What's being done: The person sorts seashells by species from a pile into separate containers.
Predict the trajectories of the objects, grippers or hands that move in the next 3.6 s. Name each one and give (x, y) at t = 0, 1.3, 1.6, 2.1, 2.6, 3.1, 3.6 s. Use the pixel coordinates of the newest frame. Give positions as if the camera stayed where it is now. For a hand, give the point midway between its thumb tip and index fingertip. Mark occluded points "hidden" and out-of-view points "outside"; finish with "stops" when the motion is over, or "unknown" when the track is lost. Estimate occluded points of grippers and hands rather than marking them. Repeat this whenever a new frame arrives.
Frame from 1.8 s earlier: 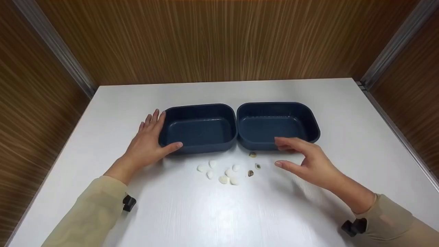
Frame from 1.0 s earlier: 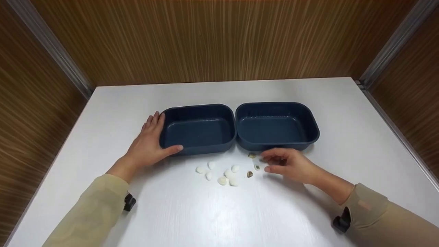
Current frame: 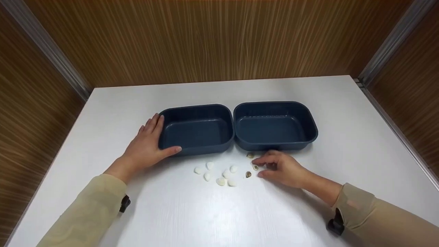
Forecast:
small brown and white seashell: (255, 167) (256, 171) (257, 172) (257, 173) (260, 173) (259, 163) (234, 127)
right hand: (260, 168) (260, 170) (261, 171) (262, 173) (265, 173) (263, 163) (239, 127)

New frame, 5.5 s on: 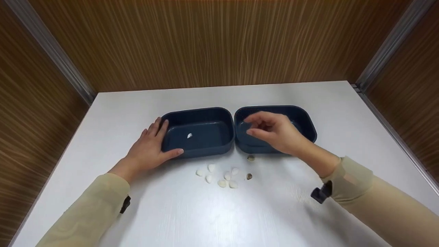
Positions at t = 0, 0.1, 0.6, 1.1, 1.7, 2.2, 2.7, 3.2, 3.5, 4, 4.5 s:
tan and white seashell: (250, 158) (250, 158) (250, 158) (250, 158) (250, 158) (250, 158) (251, 161) (254, 166) (255, 170) (256, 171) (257, 173)
right hand: (250, 126) (255, 131) (263, 150) (263, 160) (258, 166) (257, 164) (257, 166) (259, 168) (260, 170) stops

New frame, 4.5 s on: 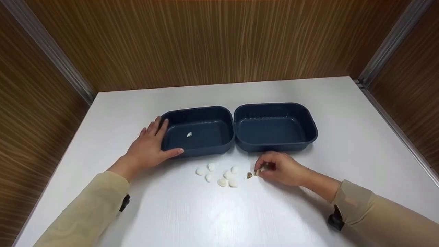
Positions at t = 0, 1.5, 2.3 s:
tan and white seashell: (257, 172) (262, 174) (246, 146)
right hand: (262, 171) (266, 173) (250, 146)

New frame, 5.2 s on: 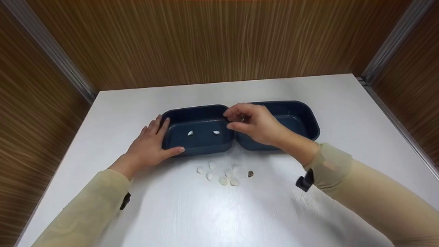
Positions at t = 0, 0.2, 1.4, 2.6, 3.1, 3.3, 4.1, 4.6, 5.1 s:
right hand: (230, 121) (240, 133) (257, 173) stops

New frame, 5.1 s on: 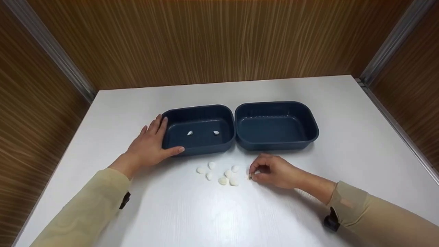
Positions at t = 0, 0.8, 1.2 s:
dark brown seashell: (250, 176) (252, 170) (242, 153)
right hand: (256, 175) (257, 170) (247, 152)

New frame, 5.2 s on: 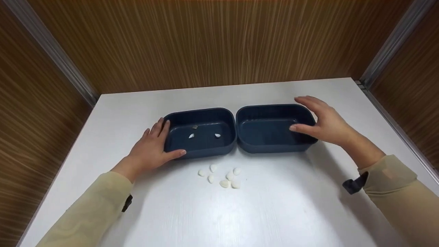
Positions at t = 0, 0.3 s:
right hand: (296, 112) (306, 119)

